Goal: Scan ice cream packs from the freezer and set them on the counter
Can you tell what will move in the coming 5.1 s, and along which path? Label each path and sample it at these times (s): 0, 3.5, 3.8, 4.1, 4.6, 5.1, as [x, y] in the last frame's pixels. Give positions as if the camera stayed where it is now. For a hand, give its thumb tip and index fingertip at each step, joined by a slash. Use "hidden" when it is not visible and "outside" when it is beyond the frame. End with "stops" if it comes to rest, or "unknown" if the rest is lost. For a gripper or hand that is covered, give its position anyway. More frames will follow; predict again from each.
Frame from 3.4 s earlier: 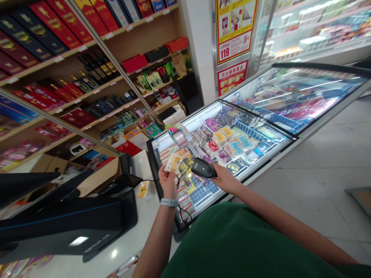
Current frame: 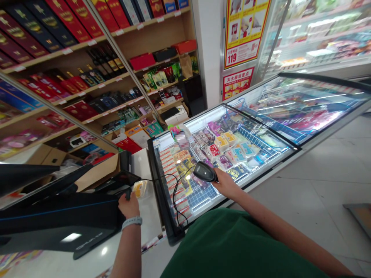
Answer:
black handheld barcode scanner: [205, 172] [213, 167] stops
clear pack with purple label: hidden hidden hidden [200, 171] [194, 178] [191, 177]
right hand: [213, 180]/[211, 176] [220, 176]/[216, 168] [220, 177]/[216, 170] [219, 177]/[217, 172] stops

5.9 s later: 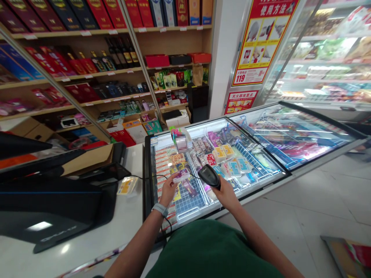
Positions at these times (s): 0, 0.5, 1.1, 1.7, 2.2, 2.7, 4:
clear pack with purple label: [182, 177] [181, 172] [183, 169] [183, 166] [182, 166] [181, 165] [163, 178]
left hand: [178, 184]/[179, 174] [178, 178]/[179, 178] [181, 175]/[180, 179] [181, 173]/[181, 176] [179, 173]/[180, 174] [179, 172]/[180, 174] [162, 184]/[162, 189]

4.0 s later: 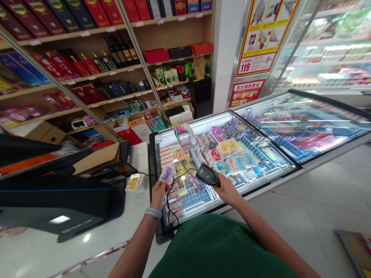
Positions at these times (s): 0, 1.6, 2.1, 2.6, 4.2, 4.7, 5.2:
black handheld barcode scanner: [208, 175] [204, 177] [205, 176] [206, 176] [218, 172] stops
clear pack with purple label: [167, 175] hidden [140, 201] stops
clear pack with blue label: [223, 167] [223, 167] [223, 167] [223, 167] [223, 167] [223, 167] [211, 169]
right hand: [215, 185]/[211, 177] [212, 186]/[208, 178] [213, 185]/[209, 178] [214, 185]/[211, 179] [223, 182]/[221, 176] stops

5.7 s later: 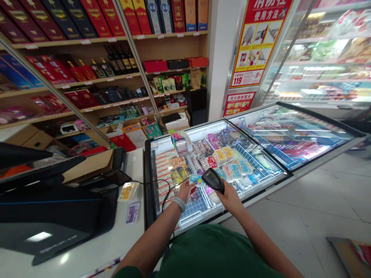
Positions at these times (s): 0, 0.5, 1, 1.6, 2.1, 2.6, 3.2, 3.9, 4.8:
black handheld barcode scanner: [213, 181] [212, 180] [211, 181] [211, 181] [210, 181] [206, 184] [204, 185] [204, 182] [197, 183]
clear pack with blue label: [196, 180] [186, 178] [184, 180] [182, 179] [182, 178] [182, 175] [183, 174] [183, 172] [179, 171]
left hand: [195, 181]/[194, 182] [187, 184]/[180, 178] [185, 186]/[178, 177] [185, 186]/[178, 179] [177, 181]/[182, 185] [177, 177]/[184, 182] [178, 176]/[185, 181] [178, 174]/[185, 179] [173, 173]/[181, 178]
right hand: [218, 190]/[216, 184] [217, 190]/[215, 183] [217, 191]/[215, 183] [216, 191]/[214, 183] [215, 191]/[213, 184] [212, 194]/[209, 187] [212, 195]/[209, 188] [212, 192]/[208, 185] [207, 191]/[201, 185]

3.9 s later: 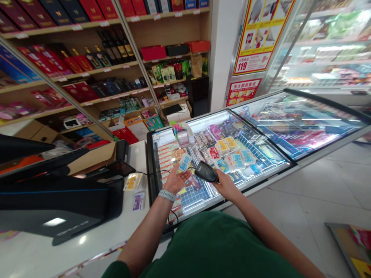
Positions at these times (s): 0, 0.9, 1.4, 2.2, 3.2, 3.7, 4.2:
black handheld barcode scanner: [206, 172] [199, 173] stops
clear pack with blue label: [184, 162] [180, 161] [180, 162] [167, 176] [146, 194] [136, 203] hidden
left hand: [180, 164]/[187, 170] [175, 164]/[183, 168] [175, 164]/[182, 169] [162, 179]/[170, 182] unknown
right hand: [214, 182]/[210, 175] [209, 181]/[203, 175] stops

